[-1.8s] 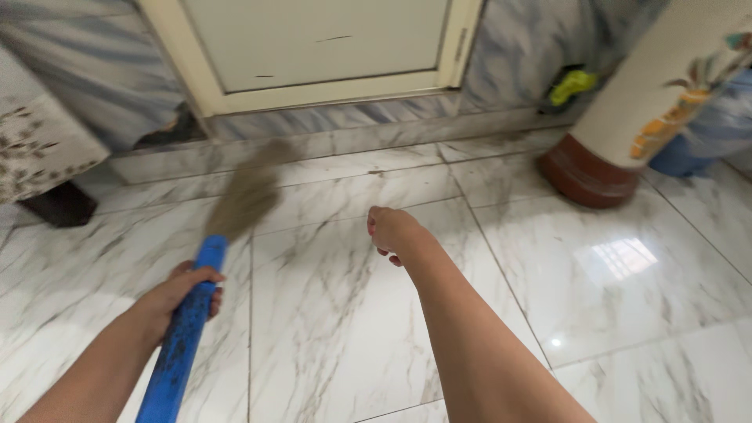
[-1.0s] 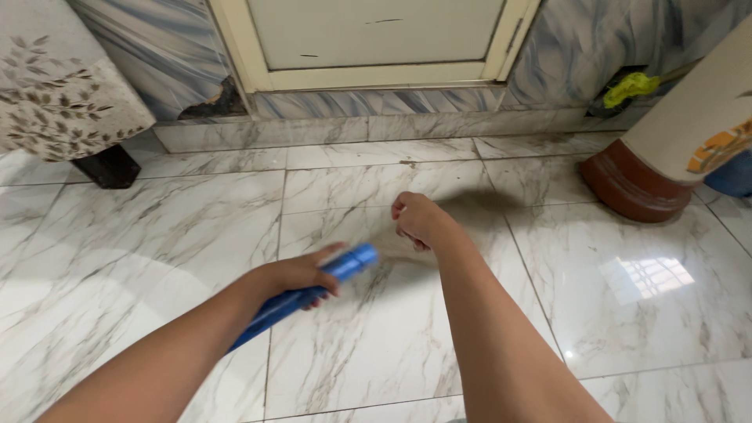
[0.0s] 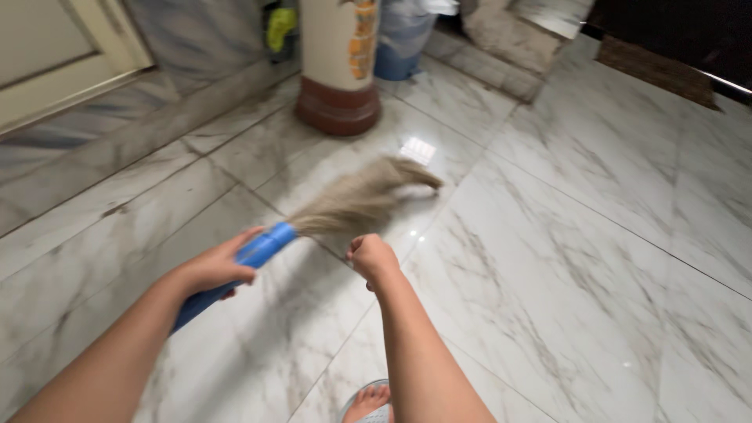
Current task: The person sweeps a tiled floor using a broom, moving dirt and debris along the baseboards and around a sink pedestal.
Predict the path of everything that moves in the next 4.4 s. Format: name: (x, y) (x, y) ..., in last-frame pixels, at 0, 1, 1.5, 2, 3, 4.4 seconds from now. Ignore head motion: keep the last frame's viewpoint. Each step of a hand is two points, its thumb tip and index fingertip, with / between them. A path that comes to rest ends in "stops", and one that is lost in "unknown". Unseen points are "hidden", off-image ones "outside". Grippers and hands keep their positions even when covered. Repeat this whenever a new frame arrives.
grass broom with blue handle: (271, 241) (214, 210) (222, 184) (238, 149) (246, 174) (283, 236)
left hand: (256, 279)/(263, 226) (224, 240)/(203, 217) (216, 229)/(203, 202) (224, 198)/(217, 206) (226, 220)/(200, 200) (236, 273)/(257, 232)
right hand: (358, 255)/(350, 260) (322, 238)/(317, 238) (293, 249)/(297, 242) (293, 266)/(289, 271) (314, 227)/(312, 228) (292, 221)/(294, 214)

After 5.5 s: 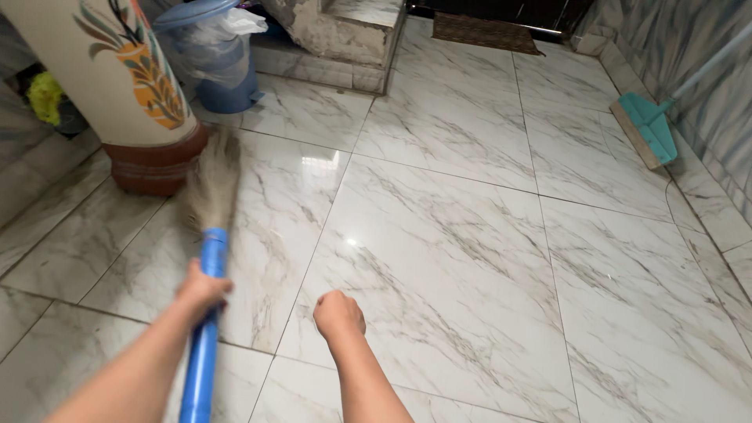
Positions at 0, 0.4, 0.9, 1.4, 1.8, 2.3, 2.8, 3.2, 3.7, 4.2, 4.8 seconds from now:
grass broom with blue handle: (214, 249) (320, 245) (272, 286) (229, 288) (288, 300) (201, 251) (283, 290) (398, 145) (481, 171) (491, 258) (483, 255)
left hand: (232, 285)/(203, 256) (284, 298)/(295, 245) (252, 352)/(245, 302) (230, 345)/(212, 303) (243, 343)/(246, 299) (173, 290)/(161, 261) (257, 308)/(258, 272) (351, 180)/(337, 141) (447, 201)/(423, 157) (473, 267)/(460, 246) (469, 258)/(468, 242)
right hand: (326, 309)/(318, 310) (323, 307)/(316, 305) (325, 314)/(311, 319) (355, 300)/(345, 298) (365, 253)/(352, 258) (462, 240)/(449, 238) (607, 222)/(600, 224) outside outside/(716, 162) (604, 251)/(586, 236) (616, 248)/(614, 238)

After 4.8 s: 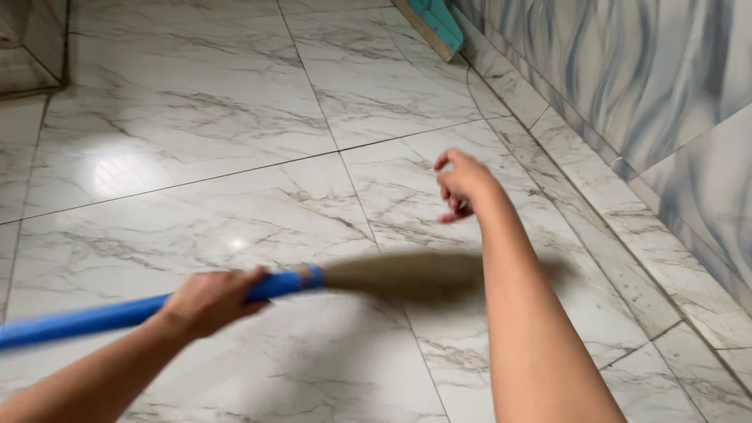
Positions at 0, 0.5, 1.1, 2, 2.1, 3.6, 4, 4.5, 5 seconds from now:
grass broom with blue handle: (291, 282) (261, 292) (179, 277) outside hidden (410, 212) (547, 320) (359, 195) (321, 271)
left hand: (268, 305)/(263, 274) (231, 325)/(216, 303) (160, 310)/(133, 305) outside unknown
right hand: (442, 185)/(437, 171) (438, 193)/(450, 167) (413, 176)/(412, 146) unknown

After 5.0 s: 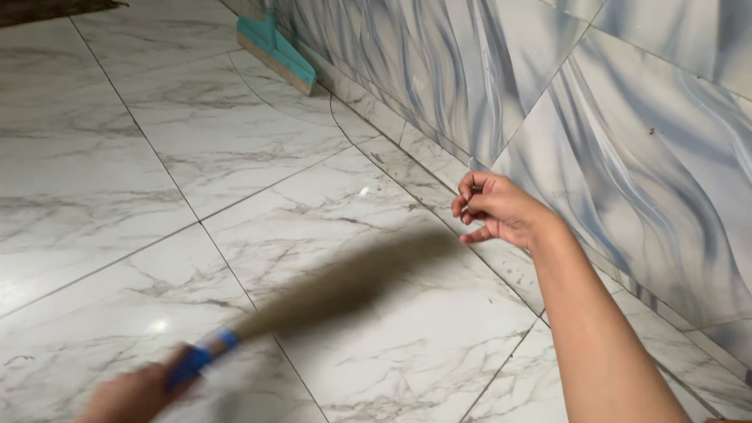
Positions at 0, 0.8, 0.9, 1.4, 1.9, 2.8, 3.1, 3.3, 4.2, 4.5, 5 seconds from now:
grass broom with blue handle: (203, 354) (172, 380) (124, 349) (173, 419) (240, 360) (256, 305) (460, 412) (418, 381) (423, 420) (233, 301) outside
left hand: (197, 382)/(186, 345) (160, 409)/(152, 371) (121, 377)/(93, 373) outside/(172, 400) (223, 393)/(219, 361) (262, 325)/(237, 307) outside/(416, 416) (425, 398)/(409, 373) outside/(413, 395) (244, 314)/(215, 305) outside
right hand: (463, 206)/(469, 199) (378, 277)/(381, 264) (386, 266)/(387, 254) (364, 259)/(344, 248) (334, 244)/(329, 224) (387, 237)/(377, 226) (374, 246)/(367, 236) (405, 235)/(396, 238) (383, 263)/(366, 254) (373, 266)/(362, 248) (279, 241)/(261, 221)

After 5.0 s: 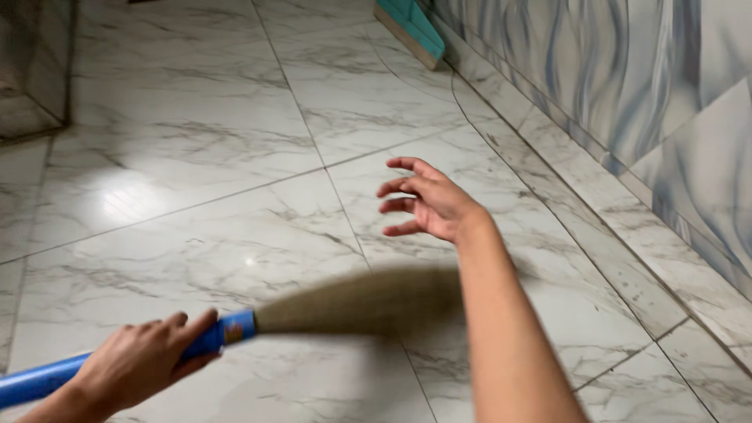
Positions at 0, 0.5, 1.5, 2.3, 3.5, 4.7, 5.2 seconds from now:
grass broom with blue handle: (221, 333) outside hidden outside outside outside outside
left hand: (210, 352)/(206, 309) outside unknown
right hand: (401, 186)/(387, 166) (525, 70)/(453, 10) unknown

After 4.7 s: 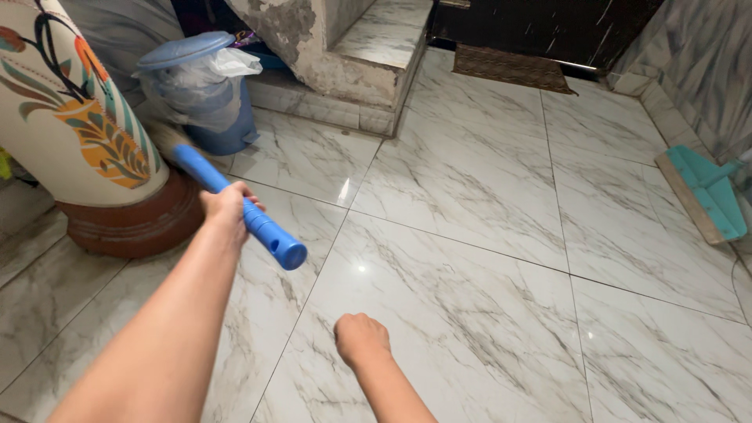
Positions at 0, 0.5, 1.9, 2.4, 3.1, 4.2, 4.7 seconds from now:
grass broom with blue handle: (195, 165) (187, 192) (180, 167) (171, 183) (212, 236) (310, 227) (251, 248)
left hand: (246, 189)/(231, 190) (195, 223)/(189, 229) (218, 222)/(191, 197) (182, 226)/(164, 208) (206, 307)/(188, 272) (249, 310)/(259, 278) (236, 292)/(222, 290)
right hand: (349, 337)/(344, 340) (360, 332)/(355, 332) (323, 332)/(310, 330) (330, 337)/(327, 335) (353, 329)/(349, 326) (311, 333)/(308, 328) (360, 322)/(351, 322)

